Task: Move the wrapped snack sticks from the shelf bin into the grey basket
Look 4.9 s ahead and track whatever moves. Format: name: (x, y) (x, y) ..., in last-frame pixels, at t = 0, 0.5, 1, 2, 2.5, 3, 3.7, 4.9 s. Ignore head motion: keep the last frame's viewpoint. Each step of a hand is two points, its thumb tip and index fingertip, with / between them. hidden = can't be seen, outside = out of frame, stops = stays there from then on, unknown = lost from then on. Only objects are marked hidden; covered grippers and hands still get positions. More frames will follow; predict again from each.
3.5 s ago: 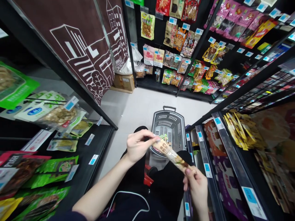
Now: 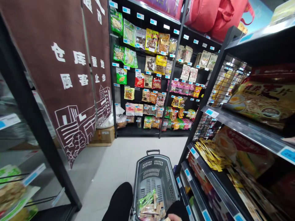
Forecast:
beige wrapped snack stick: hidden hidden outside outside outside outside (162, 220) hidden

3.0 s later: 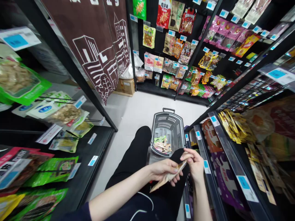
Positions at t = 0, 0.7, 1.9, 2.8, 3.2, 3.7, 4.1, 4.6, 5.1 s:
beige wrapped snack stick: (169, 176) (174, 157) hidden hidden hidden hidden hidden hidden hidden
beige wrapped snack stick: hidden hidden (254, 164) (170, 154) (179, 154) (182, 155) (179, 163) (173, 167) (169, 168)
left hand: (179, 174)/(182, 177) (166, 159)/(163, 162) unknown
right hand: (188, 160)/(183, 151) (187, 153)/(187, 155) (256, 169)/(258, 172) (178, 162)/(175, 160) (187, 153)/(183, 154) (186, 159)/(184, 152) (190, 159)/(188, 155) (185, 159)/(185, 157) (187, 159)/(186, 156)

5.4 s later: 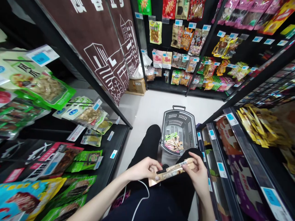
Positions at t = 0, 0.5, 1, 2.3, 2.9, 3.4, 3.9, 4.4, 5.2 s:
beige wrapped snack stick: (172, 171) (168, 175) (184, 160) (185, 158) (182, 140) hidden hidden hidden hidden
beige wrapped snack stick: hidden hidden hidden hidden hidden hidden outside (173, 159) (170, 154)
left hand: (160, 181)/(163, 175) (172, 177)/(173, 178) (179, 165)/(185, 166) (173, 156)/(169, 160) (154, 152)/(153, 154) unknown
right hand: (185, 163)/(189, 153) (187, 161)/(184, 163) (191, 172)/(187, 175) (201, 157)/(201, 158) (187, 135)/(187, 135) (230, 143)/(228, 143) outside (173, 163)/(171, 163) (174, 151)/(174, 153)

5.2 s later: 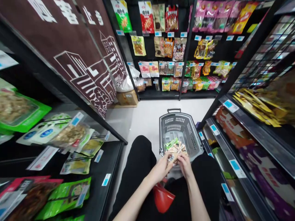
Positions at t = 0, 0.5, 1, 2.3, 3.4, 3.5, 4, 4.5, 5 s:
beige wrapped snack stick: (172, 162) (177, 159) (170, 175) (179, 166) (177, 154) stops
left hand: (174, 164)/(173, 158) (176, 161)/(175, 163) (177, 160)/(175, 165) (170, 177)/(177, 160) (168, 153)/(167, 158) (168, 153)/(166, 159) (165, 150)/(164, 157) (163, 149)/(165, 152) (166, 153)/(165, 150)
right hand: (177, 156)/(177, 160) (179, 156)/(179, 153) (177, 156)/(177, 153) (191, 153)/(189, 153) (190, 151)/(190, 154) (191, 151)/(191, 154) (191, 152)/(191, 155) (191, 153)/(188, 153) (187, 154)/(189, 150)

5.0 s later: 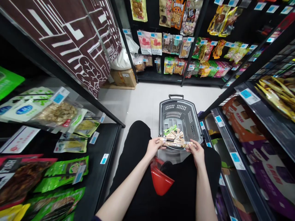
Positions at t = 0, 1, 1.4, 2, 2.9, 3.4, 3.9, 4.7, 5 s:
beige wrapped snack stick: hidden hidden hidden hidden outside (178, 140) (172, 154) (167, 151) (165, 154)
left hand: (166, 141)/(165, 138) (168, 143)/(165, 141) (164, 141)/(164, 142) (168, 147)/(169, 148) (168, 147)/(169, 149) (167, 140)/(173, 137) (175, 150)/(177, 142) (173, 151)/(175, 149) (174, 152)/(174, 151)
right hand: (189, 144)/(190, 140) (189, 143)/(190, 143) (193, 141)/(194, 143) (197, 136)/(197, 134) outside (184, 150)/(183, 151) (186, 141)/(184, 138) (181, 151)/(181, 146) (179, 150)/(179, 148)

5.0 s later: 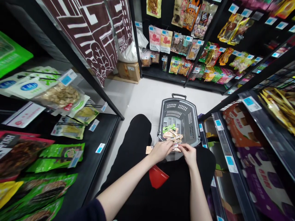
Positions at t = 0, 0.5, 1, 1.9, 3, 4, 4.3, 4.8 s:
beige wrapped snack stick: (164, 149) (174, 151) (180, 155) (178, 141) (177, 138) hidden hidden hidden
left hand: (173, 147)/(173, 147) (173, 151)/(175, 149) (168, 166)/(180, 151) (171, 139)/(171, 142) (166, 135)/(165, 139) (165, 153)/(165, 152) (164, 153)/(165, 152) (176, 151)/(178, 152)
right hand: (179, 146)/(178, 145) (185, 144)/(184, 144) (193, 143)/(192, 143) (193, 142)/(190, 144) (191, 140)/(188, 143) outside outside outside

